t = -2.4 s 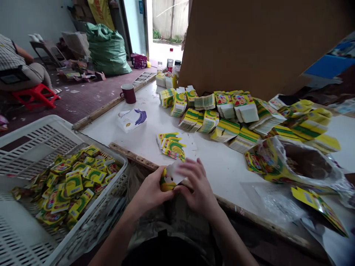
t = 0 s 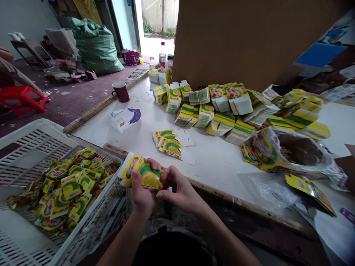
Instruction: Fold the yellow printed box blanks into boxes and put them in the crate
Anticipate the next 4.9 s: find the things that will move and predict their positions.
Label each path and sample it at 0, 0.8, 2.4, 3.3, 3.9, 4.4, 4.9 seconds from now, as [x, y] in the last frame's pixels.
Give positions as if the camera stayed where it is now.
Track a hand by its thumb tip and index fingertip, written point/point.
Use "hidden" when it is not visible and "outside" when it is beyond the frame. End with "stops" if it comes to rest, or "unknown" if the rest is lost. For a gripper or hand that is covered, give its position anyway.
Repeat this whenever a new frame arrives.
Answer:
yellow printed box blank: [143, 174] [165, 175] hidden hidden hidden hidden hidden
yellow printed box blank: [172, 149] [172, 149] [172, 148] [158, 164] [171, 178] [172, 179] [167, 181]
left hand: [135, 168]/[150, 163] [178, 187]/[168, 163] [104, 159]/[121, 153] unknown
right hand: [154, 196]/[163, 182] [176, 176]/[172, 174] [176, 154]/[181, 152] [162, 180]/[170, 171] [177, 178]/[180, 162] [174, 165]/[182, 154] [172, 180]/[163, 165]

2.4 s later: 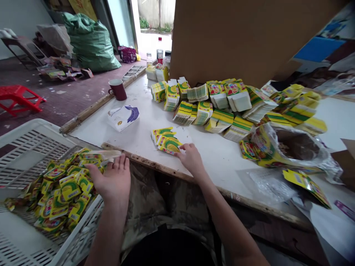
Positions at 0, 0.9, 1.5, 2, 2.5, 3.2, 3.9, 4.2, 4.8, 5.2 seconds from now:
yellow printed box blank: [170, 146] [156, 162] [170, 176] [170, 176] [166, 178] [163, 172] hidden hidden hidden hidden
yellow printed box blank: hidden [167, 137] [167, 137] [167, 137] [167, 137] [167, 137] [164, 146] [172, 149] [174, 144] [143, 167]
right hand: [175, 152]/[179, 149] [161, 178]/[168, 169] [176, 176]/[179, 160] [173, 163]/[181, 152] [171, 178]/[162, 163] [169, 180]/[164, 165] [165, 146]/[166, 137] [179, 154]/[180, 148] [181, 155]/[184, 153] [154, 193]/[163, 184]

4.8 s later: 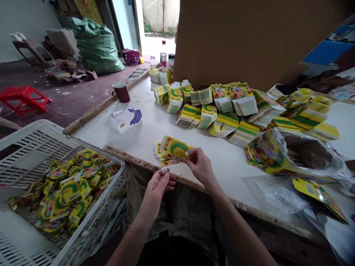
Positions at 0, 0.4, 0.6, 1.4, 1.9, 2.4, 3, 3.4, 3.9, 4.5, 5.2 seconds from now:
yellow printed box blank: [176, 149] [145, 174] [159, 171] [174, 178] [177, 189] [168, 180] hidden hidden hidden hidden hidden
yellow printed box blank: hidden [169, 152] [169, 152] [169, 152] [169, 152] [169, 152] [169, 150] [163, 156] [160, 173] [167, 180] [170, 181]
left hand: [168, 173]/[169, 168] [136, 166]/[155, 167] [151, 175]/[159, 163] [176, 191]/[168, 168] [179, 198]/[178, 177] [170, 190]/[163, 167] [89, 172]/[115, 156] [148, 174]/[152, 158] [158, 178]/[160, 167] [177, 194]/[169, 169] [174, 191]/[172, 171]
right hand: [184, 160]/[187, 158] [156, 202]/[166, 191] [168, 185]/[173, 178] [183, 175]/[181, 157] [178, 191]/[173, 165] [175, 189]/[166, 181] [179, 155]/[179, 151] [172, 168]/[178, 163] [164, 189]/[171, 177] [173, 188]/[166, 173] [168, 194]/[164, 167]

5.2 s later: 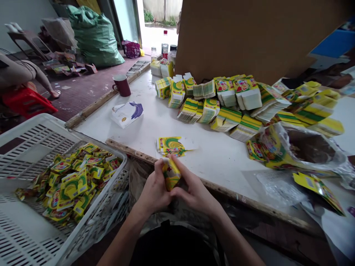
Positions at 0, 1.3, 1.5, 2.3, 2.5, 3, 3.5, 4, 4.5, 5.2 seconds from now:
yellow printed box blank: [171, 174] [75, 192] hidden hidden hidden hidden hidden hidden hidden hidden
yellow printed box blank: [171, 145] [172, 142] [179, 137] [159, 168] [152, 174] [181, 148] [182, 172] [179, 179] [178, 176] [174, 172]
left hand: [176, 184]/[174, 164] [114, 163]/[135, 149] [142, 161]/[150, 150] [162, 169]/[162, 160] [155, 185]/[153, 166] [153, 166]/[135, 147] [185, 187]/[172, 164] [182, 188]/[176, 165] [180, 187]/[175, 165] [175, 180]/[170, 163]
right hand: [170, 186]/[166, 160] [179, 152]/[182, 148] [181, 153]/[188, 150] [166, 182]/[174, 170] [159, 198]/[159, 181] [193, 156]/[187, 150] [191, 167]/[191, 145] [183, 171]/[172, 156] [184, 165]/[173, 153] [180, 178]/[171, 162]

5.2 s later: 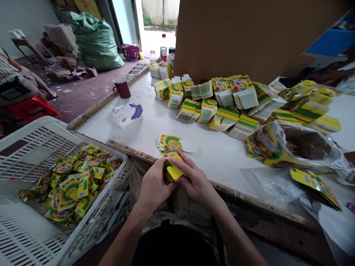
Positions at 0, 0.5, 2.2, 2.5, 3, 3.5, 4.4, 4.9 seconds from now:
yellow printed box blank: [171, 143] [171, 143] [158, 159] [167, 159] [170, 157] [167, 162] [179, 168] [178, 168]
left hand: [174, 178]/[169, 161] [175, 183]/[172, 163] [152, 164]/[161, 154] [162, 165]/[161, 155] [162, 164]/[168, 162] [174, 174]/[152, 141] [182, 177]/[173, 157] [181, 177]/[174, 157]
right hand: [179, 175]/[170, 159] [176, 182]/[171, 164] [163, 176]/[169, 164] [178, 166]/[184, 165] [174, 166]/[181, 167] [181, 162]/[175, 160] [181, 163]/[174, 150] [181, 164]/[174, 151]

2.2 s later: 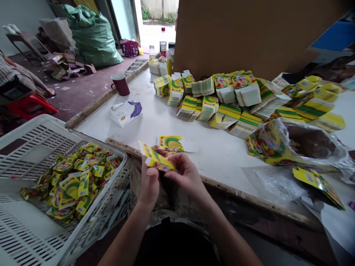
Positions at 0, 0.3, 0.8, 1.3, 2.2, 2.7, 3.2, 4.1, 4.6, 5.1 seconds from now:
yellow printed box blank: [158, 159] [168, 159] [171, 156] [167, 161] [180, 167] [179, 168] [175, 167] [177, 167] stops
left hand: [152, 164]/[161, 154] [163, 165]/[162, 155] [163, 163]/[169, 161] [174, 174]/[152, 141] [183, 177]/[174, 156] [182, 177]/[175, 156] [178, 177]/[171, 157] [181, 178]/[173, 159] stops
right hand: [163, 176]/[170, 164] [179, 166]/[185, 165] [175, 166]/[182, 167] [182, 161]/[176, 160] [182, 163]/[175, 149] [182, 164]/[175, 150] [178, 174]/[172, 152] [180, 171]/[176, 149] [183, 173]/[171, 154] [184, 170]/[173, 155]

